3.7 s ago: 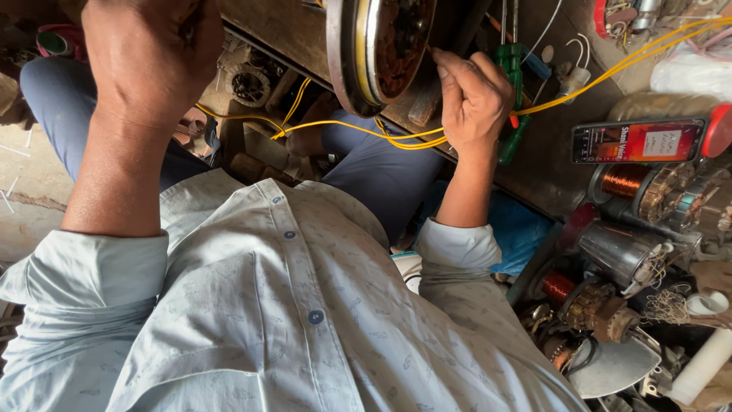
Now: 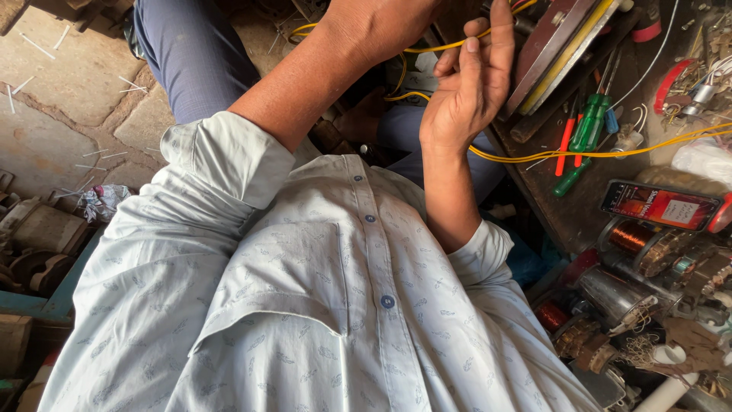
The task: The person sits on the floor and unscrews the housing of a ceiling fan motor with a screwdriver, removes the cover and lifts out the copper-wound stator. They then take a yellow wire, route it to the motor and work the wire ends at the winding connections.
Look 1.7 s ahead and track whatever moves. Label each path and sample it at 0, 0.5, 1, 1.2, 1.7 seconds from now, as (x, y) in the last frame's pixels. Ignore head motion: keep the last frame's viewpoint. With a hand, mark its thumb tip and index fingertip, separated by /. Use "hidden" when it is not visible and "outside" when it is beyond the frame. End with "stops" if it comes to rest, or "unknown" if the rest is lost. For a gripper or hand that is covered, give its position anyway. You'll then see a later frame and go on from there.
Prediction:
yellow wire: (435, 49) (399, 131) (382, 126) (394, 133) (422, 145)
right hand: (470, 45)/(495, 9) (469, 140)/(480, 102) (565, 130)/(575, 120) (552, 107)/(556, 96) (560, 94)/(565, 83)

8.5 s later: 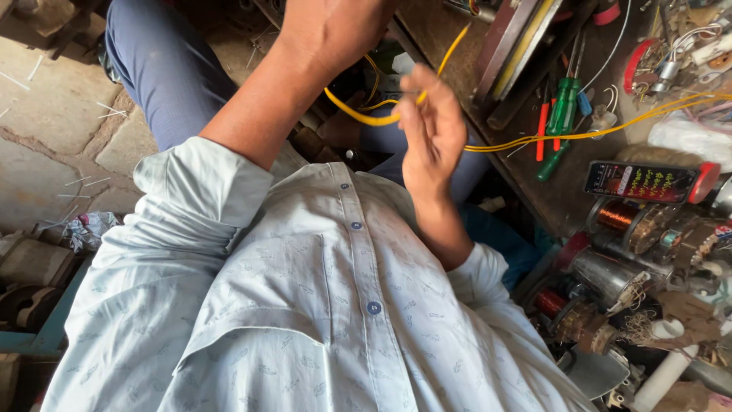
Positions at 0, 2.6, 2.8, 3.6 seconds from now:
yellow wire: (368, 120) (396, 58) (382, 65) (354, 74)
right hand: (406, 103)/(418, 77) (439, 32)/outside (428, 37)/(452, 3) (379, 50)/(399, 12)

